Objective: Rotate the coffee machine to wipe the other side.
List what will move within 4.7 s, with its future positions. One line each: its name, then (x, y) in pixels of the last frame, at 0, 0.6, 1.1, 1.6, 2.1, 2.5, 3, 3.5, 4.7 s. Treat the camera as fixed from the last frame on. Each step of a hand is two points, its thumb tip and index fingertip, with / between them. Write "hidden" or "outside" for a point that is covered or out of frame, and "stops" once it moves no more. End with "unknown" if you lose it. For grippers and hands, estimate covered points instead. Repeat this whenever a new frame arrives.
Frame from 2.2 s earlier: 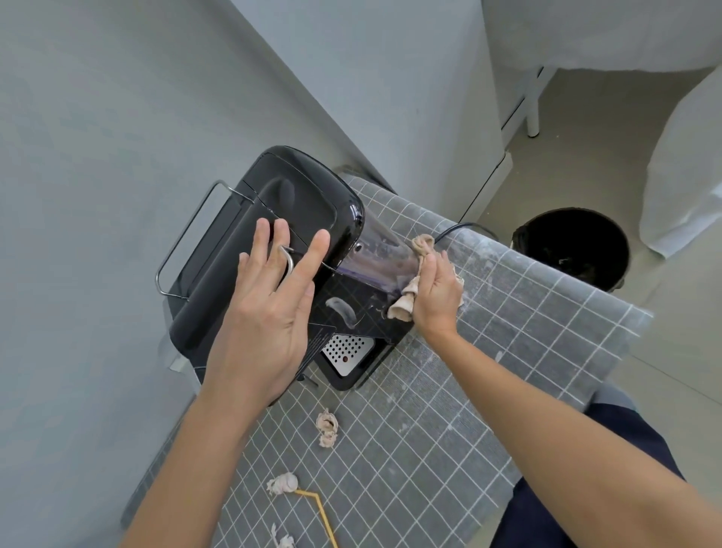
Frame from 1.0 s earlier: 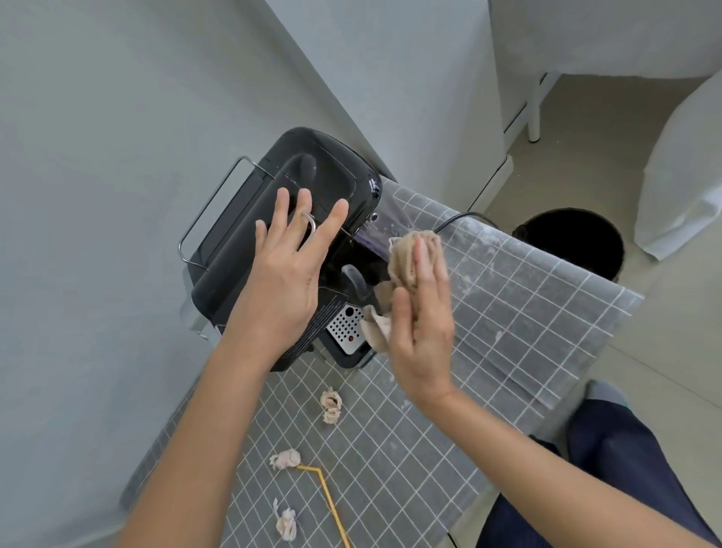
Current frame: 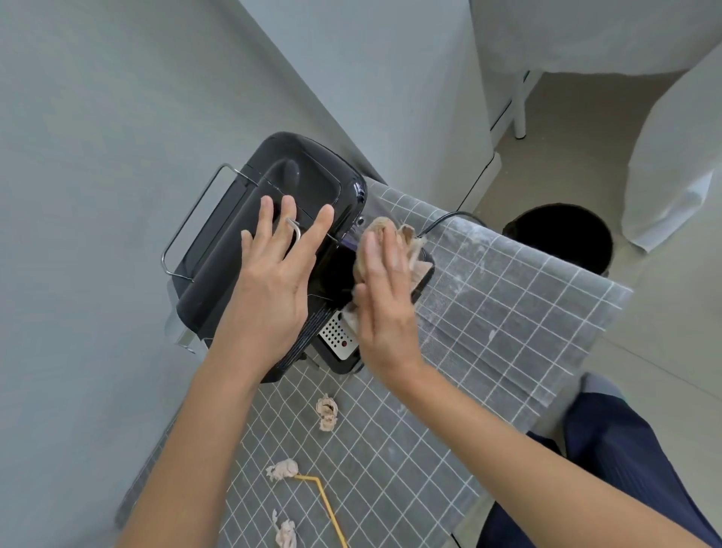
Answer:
beige cloth: (389, 254) (453, 327) (434, 278) (417, 280) (390, 212) (365, 182) (421, 259) (436, 363) (388, 260)
right hand: (366, 280)/(376, 235) (457, 289)/(453, 283) (441, 286)/(443, 249) (419, 278)/(438, 266) (401, 185)/(380, 194) (374, 189)/(366, 161) (429, 251)/(424, 239) (442, 298)/(445, 282) (370, 270)/(366, 246)

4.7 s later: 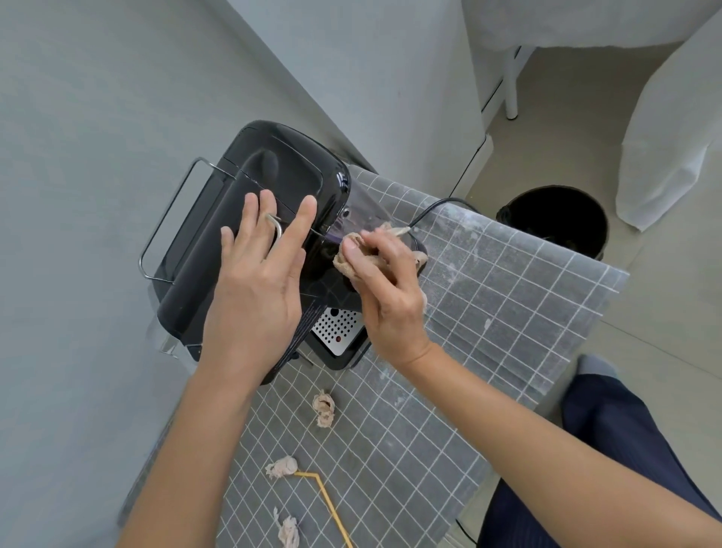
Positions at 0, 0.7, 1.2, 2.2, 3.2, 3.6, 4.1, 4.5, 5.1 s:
beige cloth: (378, 254) (418, 269) (372, 269) (372, 248) (416, 282) (468, 346) (489, 317) (18, 131) (155, 195)
left hand: (295, 250)/(304, 199) (295, 253)/(305, 199) (294, 250)/(303, 198) (294, 250)/(305, 197) (293, 252)/(302, 198) (293, 251)/(303, 196) (246, 275)/(213, 234) (199, 290)/(181, 270) (197, 293)/(185, 265)
right hand: (360, 266)/(354, 241) (431, 202)/(424, 191) (370, 272)/(395, 243) (372, 229)/(385, 195) (416, 230)/(403, 247) (445, 277)/(452, 258) (469, 268)/(459, 259) (157, 104)/(190, 120) (285, 159)/(301, 180)

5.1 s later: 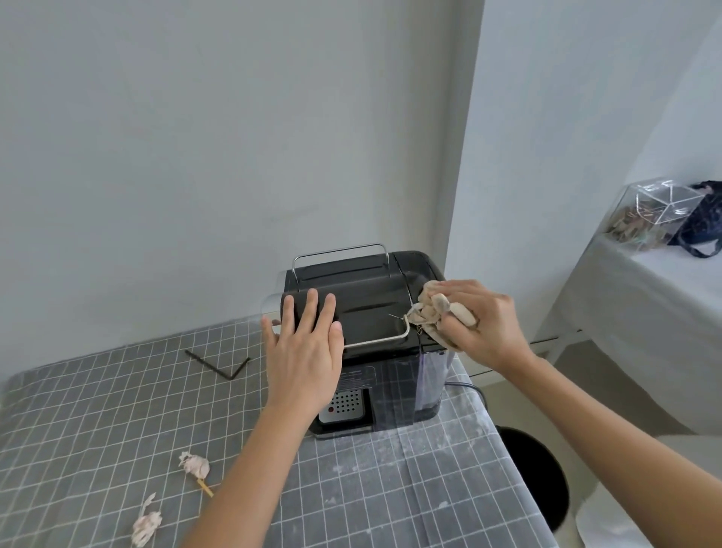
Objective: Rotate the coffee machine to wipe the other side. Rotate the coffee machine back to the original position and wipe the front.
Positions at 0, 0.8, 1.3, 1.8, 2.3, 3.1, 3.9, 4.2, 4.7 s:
beige cloth: (434, 313) (436, 296) (431, 332) (421, 325) (466, 459) (420, 514) stops
left hand: (335, 321)/(329, 293) (336, 321)/(330, 293) (337, 321)/(329, 292) (336, 322)/(327, 292) (335, 321)/(328, 294) (339, 247)/(331, 260) (291, 277)/(293, 288) (289, 291)/(294, 301) (292, 293)/(299, 304)
right hand: (441, 304)/(437, 319) (436, 290)/(436, 308) (431, 326)/(422, 314) (431, 317)/(421, 309) (467, 431)/(459, 426) (364, 342)/(352, 352) (416, 268)/(414, 277) (410, 266)/(414, 276) (409, 263)/(405, 280)

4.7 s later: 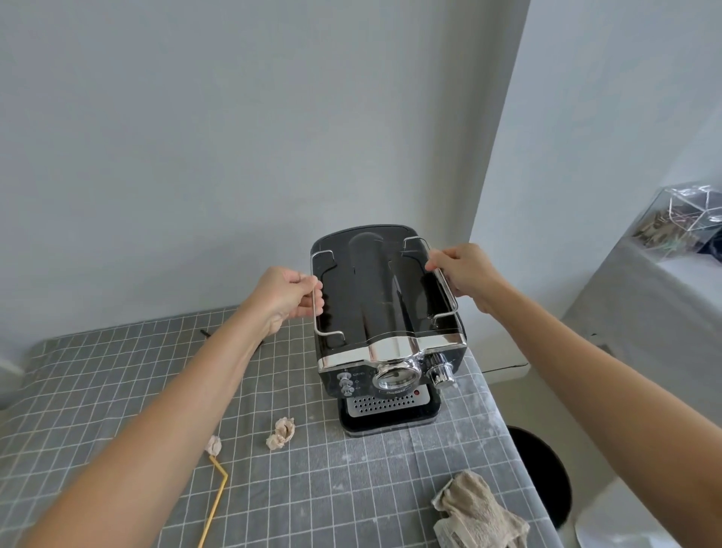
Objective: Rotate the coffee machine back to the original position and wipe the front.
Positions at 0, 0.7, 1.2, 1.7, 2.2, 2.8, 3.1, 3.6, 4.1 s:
beige cloth: (477, 514) (483, 524) (438, 314) (343, 252) (374, 329) (436, 369) (424, 296) (345, 328) (411, 327)
left hand: (314, 280)/(321, 291) (366, 407)/(344, 365) (371, 411)/(345, 365) (376, 414)/(344, 368) (364, 432)/(343, 370) (363, 425)/(343, 362) (366, 420)/(345, 357) (368, 423)/(346, 358) (366, 428)/(345, 362)
right hand: (433, 256)/(428, 273) (430, 547)/(447, 519) (485, 248)/(500, 238) (351, 264)/(353, 263) (379, 332)/(376, 319) (427, 383)/(420, 374) (410, 262)/(393, 254) (375, 314)/(340, 334) (411, 337)/(410, 312)

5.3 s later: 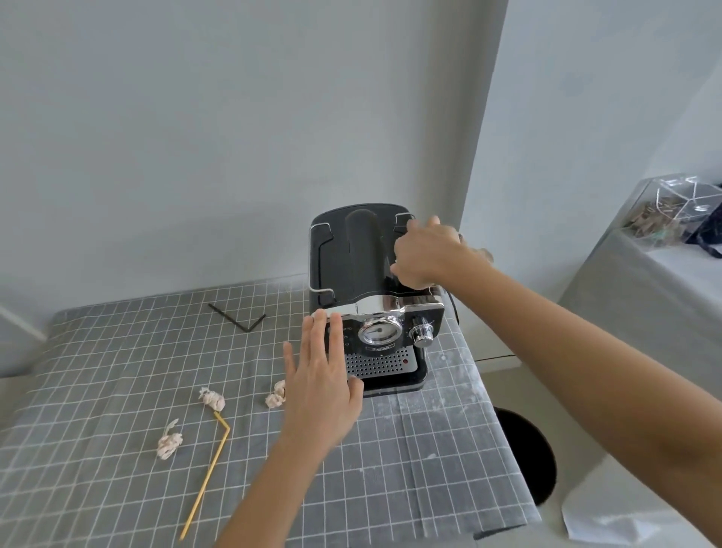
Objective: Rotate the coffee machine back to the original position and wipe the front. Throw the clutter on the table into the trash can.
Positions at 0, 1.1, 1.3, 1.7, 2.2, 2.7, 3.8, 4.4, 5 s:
beige cloth: (465, 251) (426, 320) (450, 376) (463, 415) (442, 414) stops
crumpled tissue: (212, 399) (212, 399) (212, 399) (212, 399) (212, 399) (212, 399) (181, 443) (268, 435) (367, 426)
crumpled tissue: (169, 444) (169, 444) (169, 444) (169, 444) (169, 444) (178, 422) hidden hidden hidden
yellow bendy straw: (209, 475) (209, 475) (209, 475) (209, 475) (209, 475) (209, 475) (208, 482) (206, 471) (357, 456)
black bendy straw: (236, 322) (236, 322) (236, 322) (236, 322) (236, 322) (236, 322) (234, 324) (241, 352) (406, 412)
left hand: (357, 370)/(334, 310) (356, 378)/(334, 314) (356, 379)/(334, 315) (345, 386)/(321, 339) (188, 448)/(178, 420) (175, 446)/(185, 426) (195, 430)/(183, 442) (209, 442)/(204, 454) (381, 429)/(380, 436)
right hand: (399, 261)/(411, 254) (435, 339)/(421, 330) (445, 389)/(437, 372) (401, 436)/(388, 409) (277, 408)/(264, 393) (281, 410)/(267, 399) (255, 343)/(251, 320) (253, 364)/(260, 363) (428, 447)/(431, 453)

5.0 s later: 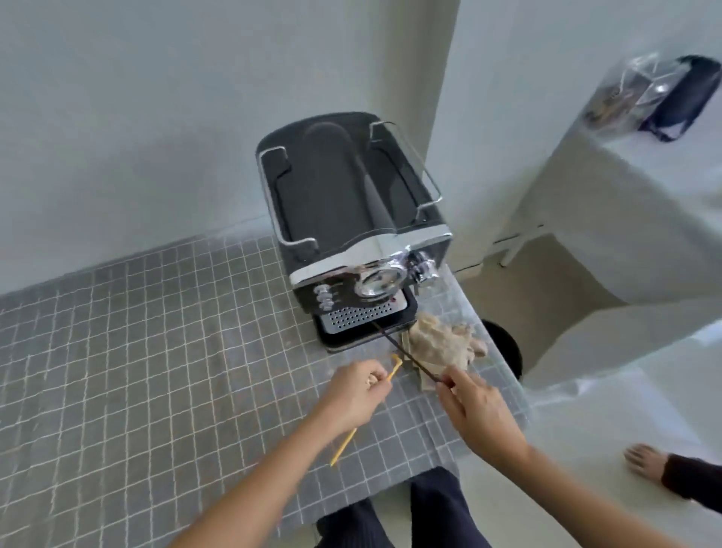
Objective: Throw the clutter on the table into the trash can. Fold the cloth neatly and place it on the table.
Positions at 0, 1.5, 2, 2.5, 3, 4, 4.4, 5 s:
beige cloth: (442, 348) (442, 348) (440, 354) (420, 404) (360, 406) (390, 455) (386, 427) (373, 423)
black bendy straw: (411, 357) (531, 338) hidden hidden hidden hidden hidden hidden
left hand: (388, 380)/(388, 388) (548, 291)/(527, 283) (417, 375)/(417, 355) (400, 392)/(390, 371) (312, 374)/(313, 367) outside/(310, 546) (308, 421)/(302, 411) (424, 377)/(425, 348)
right hand: (440, 387)/(443, 392) (534, 313)/(526, 319) (472, 337)/(448, 329) (403, 342)/(423, 365) (432, 378)/(442, 370) (495, 482)/(510, 453) (439, 375)/(441, 373) (449, 425)/(468, 416)

